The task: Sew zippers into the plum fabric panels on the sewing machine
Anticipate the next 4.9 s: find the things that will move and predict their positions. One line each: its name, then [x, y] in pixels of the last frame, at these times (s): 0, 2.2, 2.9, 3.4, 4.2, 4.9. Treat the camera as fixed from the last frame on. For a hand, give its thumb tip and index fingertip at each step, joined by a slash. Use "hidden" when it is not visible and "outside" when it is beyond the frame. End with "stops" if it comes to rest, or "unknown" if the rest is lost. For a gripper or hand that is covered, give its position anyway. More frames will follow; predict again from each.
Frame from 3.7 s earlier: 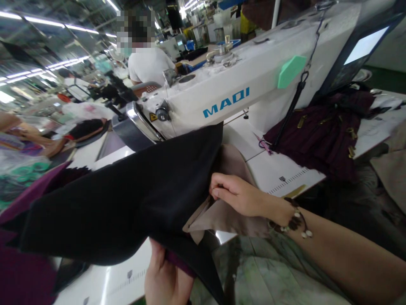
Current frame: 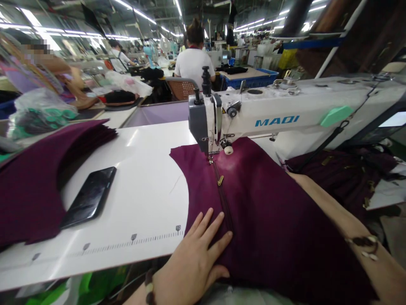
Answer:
plum fabric panel with zipper and black backing: [257, 219] [270, 200] [249, 196] [235, 203] [232, 219] [231, 213]
left hand: [230, 272]/[235, 233] [228, 234]/[231, 228] [233, 238]/[232, 249] [188, 216]/[195, 214] [220, 216]/[219, 188] [225, 219]/[222, 192]
right hand: [280, 180]/[273, 179] [273, 238]/[267, 220] [261, 244]/[245, 225] [251, 256]/[228, 238] [230, 197]/[220, 183] [231, 196]/[220, 186]

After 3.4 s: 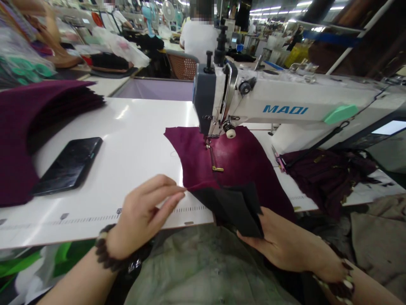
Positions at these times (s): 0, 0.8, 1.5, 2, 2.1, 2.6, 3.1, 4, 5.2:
plum fabric panel with zipper and black backing: [232, 186] [223, 202] [222, 198] [222, 195] [222, 195] [220, 193] [218, 187] [216, 178] [217, 174]
left hand: [183, 193]/[189, 193] [212, 199]/[214, 173] [216, 203]/[216, 177] [215, 204]/[215, 177] [215, 203]/[215, 176] [213, 198]/[213, 173] [211, 188]/[212, 166] [209, 173]/[211, 155] [208, 183]/[211, 165]
right hand: [240, 236]/[220, 219] [223, 182]/[216, 168] [225, 181]/[215, 171] [224, 180]/[215, 171] [224, 180]/[214, 170] [221, 177]/[213, 167] [218, 170]/[212, 159] [214, 156]/[209, 147] [217, 160]/[212, 148]

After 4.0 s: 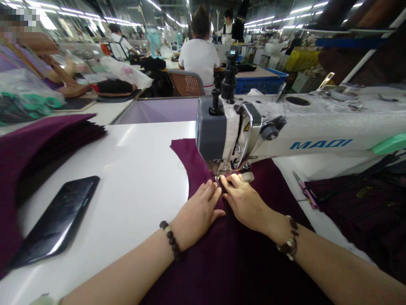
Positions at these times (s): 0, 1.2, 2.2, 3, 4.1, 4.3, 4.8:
plum fabric panel with zipper and black backing: [232, 222] [233, 217] [231, 203] [226, 188] [226, 180] [225, 180] [234, 201]
left hand: [222, 213]/[222, 189] [222, 230]/[224, 204] [220, 239]/[227, 212] [221, 220]/[224, 195] [218, 201]/[222, 184] [217, 200]/[221, 184] [197, 184]/[203, 177]
right hand: [226, 192]/[219, 179] [231, 197]/[223, 180] [233, 201]/[224, 185] [229, 187]/[222, 180] [228, 176]/[219, 177] [228, 175]/[222, 179] [232, 216]/[235, 192]

